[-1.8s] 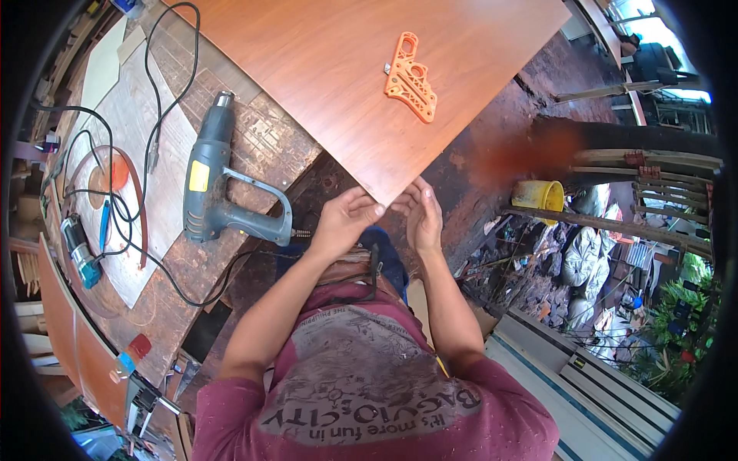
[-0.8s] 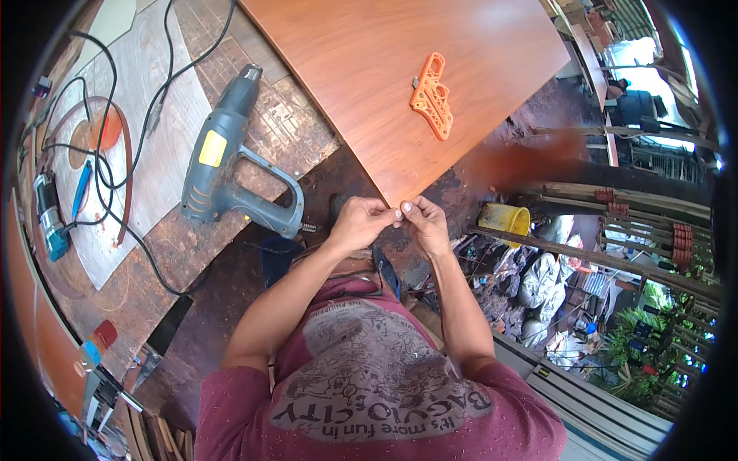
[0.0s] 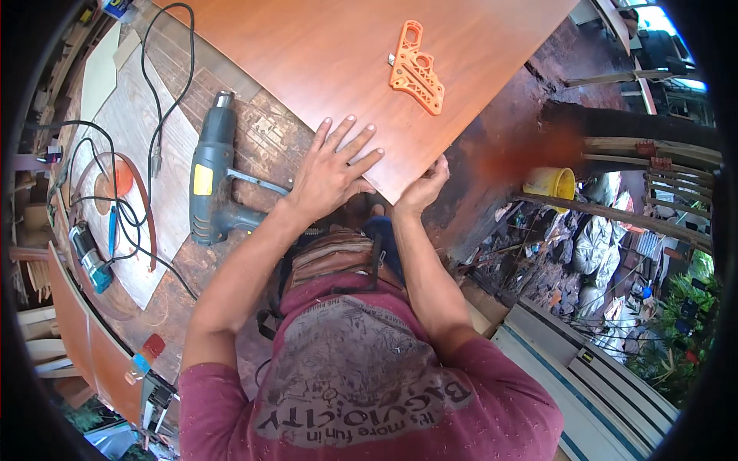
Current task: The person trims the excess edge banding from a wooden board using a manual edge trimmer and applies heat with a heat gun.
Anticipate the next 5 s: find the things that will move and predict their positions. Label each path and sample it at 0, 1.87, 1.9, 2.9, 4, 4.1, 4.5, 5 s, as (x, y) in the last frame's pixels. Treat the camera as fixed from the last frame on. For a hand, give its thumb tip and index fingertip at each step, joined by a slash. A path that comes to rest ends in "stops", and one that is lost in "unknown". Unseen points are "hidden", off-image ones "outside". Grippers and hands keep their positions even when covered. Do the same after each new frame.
left hand: (368, 190)/(379, 150) (386, 204)/(368, 155) (387, 204)/(368, 155) (377, 223)/(353, 198) (399, 208)/(385, 201) (397, 205)/(385, 201) (390, 204)/(391, 201) (379, 206)/(389, 208)
right hand: (439, 162)/(434, 150) (486, 73)/(510, 77) (480, 75)/(508, 77) (440, 133)/(438, 139) (454, 153)/(447, 145) (453, 154)/(450, 148) (476, 160)/(480, 161) (425, 89)/(430, 67)

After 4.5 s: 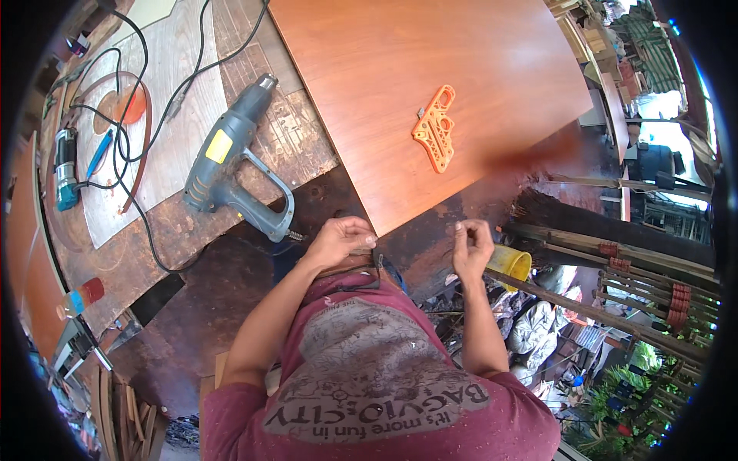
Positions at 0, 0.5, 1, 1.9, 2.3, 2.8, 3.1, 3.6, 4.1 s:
orange edge trimmer: (435, 129) (434, 127) (432, 119) (383, 260) (381, 244) (375, 246) (368, 234) (362, 79) (342, 57)
left hand: (372, 235)/(373, 233) (362, 234)/(369, 239) (368, 236)/(372, 237) (347, 245)/(344, 224) (351, 267)/(345, 239) (353, 267)/(350, 245) (316, 283)/(302, 266) (241, 311)/(215, 279) (251, 276)/(248, 225)
right hand: (459, 221)/(463, 223) (442, 148)/(453, 131) (426, 142)/(437, 116) (399, 296)/(397, 267) (394, 281)/(396, 255) (399, 283)/(397, 263) (408, 251)/(397, 230) (376, 75)/(371, 71) (374, 113)/(389, 96)

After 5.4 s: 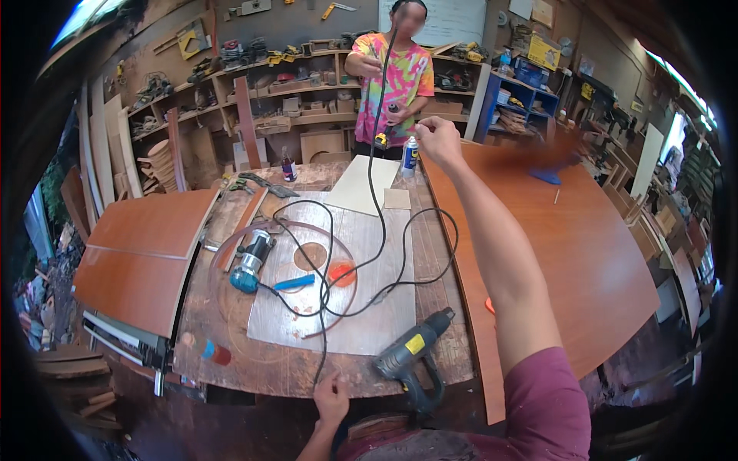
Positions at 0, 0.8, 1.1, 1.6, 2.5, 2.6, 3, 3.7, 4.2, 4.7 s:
metal drill bit: (374, 54) (404, 101) (428, 175) (460, 334) (474, 349) (471, 355) (450, 328) (450, 137) (418, 118) hidden
left hand: (343, 377)/(339, 371) (358, 378)/(353, 370) (350, 378)/(346, 371) (422, 364)/(422, 342) (435, 369)/(435, 355) (434, 372)/(433, 357) (372, 374)/(368, 360) (318, 415)/(320, 420) (313, 439)/(313, 436) (284, 413)/(298, 387)
right hand: (418, 124)/(420, 123) (415, 118)/(416, 120) (456, 197)/(454, 199) (463, 336)/(453, 332) (471, 346)/(458, 341) (470, 349)/(457, 344) (472, 309)/(463, 303) (456, 147)/(448, 154) (423, 129)/(414, 136) (374, 254)/(376, 224)

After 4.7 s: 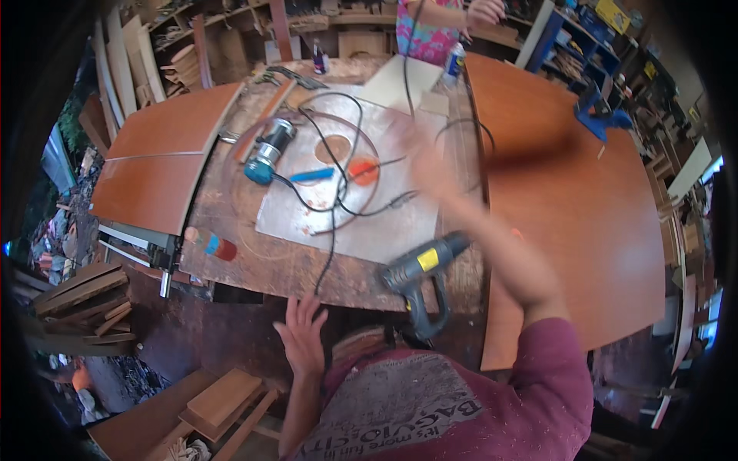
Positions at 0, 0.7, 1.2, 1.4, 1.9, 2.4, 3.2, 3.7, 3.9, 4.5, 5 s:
orange edge trimmer: (545, 245) (545, 245) (545, 245) (543, 287) (562, 320) (621, 389) (669, 399) (677, 370) (676, 365) (671, 374) (676, 372)
left hand: (280, 317)/(302, 289) (343, 310)/(358, 296) (347, 331)/(350, 306) (355, 341)/(356, 319) (457, 329)/(451, 305) (553, 352)/(553, 348) (598, 348)/(616, 327) (628, 334)/(641, 318) (640, 329)/(651, 315) (653, 322)/(653, 317) (654, 321)/(651, 317)
right hand: (409, 151)/(416, 119) (405, 311)/(425, 290) (500, 311)/(512, 310) (512, 279)/(527, 286) (525, 311)/(539, 299) (572, 383)/(587, 363) (628, 393)/(628, 392) (636, 382)/(635, 384) (638, 377)/(637, 378) (638, 380)/(637, 382) (643, 377)/(642, 379)

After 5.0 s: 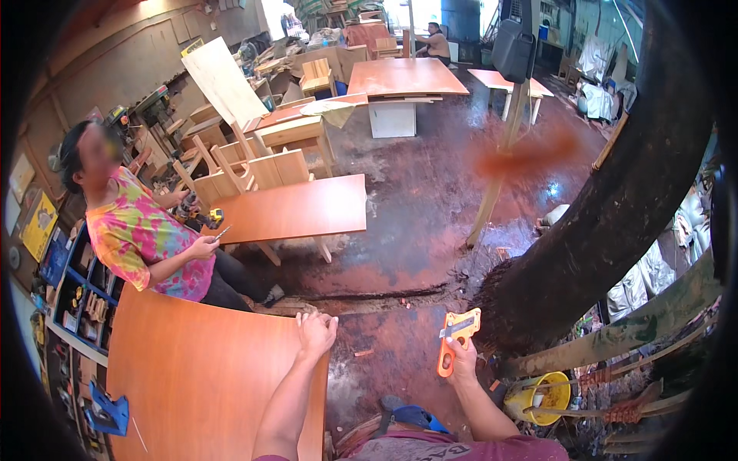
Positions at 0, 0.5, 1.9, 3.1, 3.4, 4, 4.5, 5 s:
orange edge trimmer: (457, 335) (461, 352) (352, 318) (347, 323) (348, 335) (349, 314) stops
left hand: (335, 318)/(330, 318) (332, 320)/(336, 320) (234, 433)/(214, 420) (224, 445)/(201, 433) unknown
right hand: (448, 337)/(453, 329) (457, 352)/(455, 349) (345, 322)/(351, 315) (349, 321)/(353, 318) (348, 334)/(353, 328) (348, 313)/(354, 309) stops

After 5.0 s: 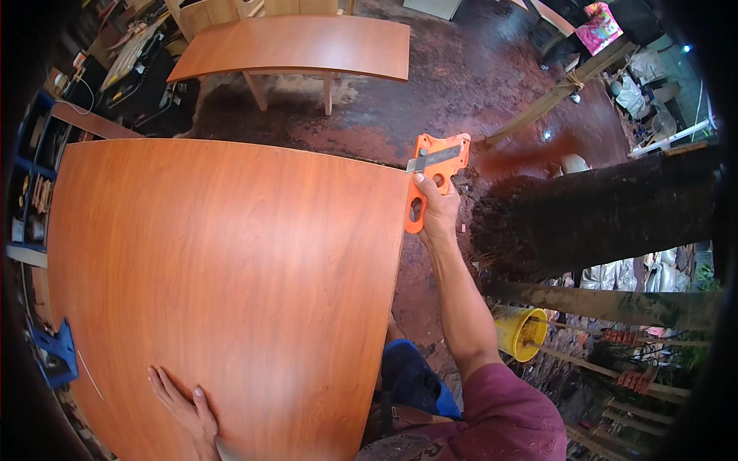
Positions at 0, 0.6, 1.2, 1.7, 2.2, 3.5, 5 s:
orange edge trimmer: (434, 172) (431, 175) (433, 180) (433, 192) (431, 212) (413, 280) (403, 354)
right hand: (417, 172)/(420, 165) (414, 175)/(419, 168) (419, 179)/(423, 180) (418, 190)/(421, 186) (416, 211)/(417, 212) (396, 284)/(400, 272) (384, 358)/(389, 344)

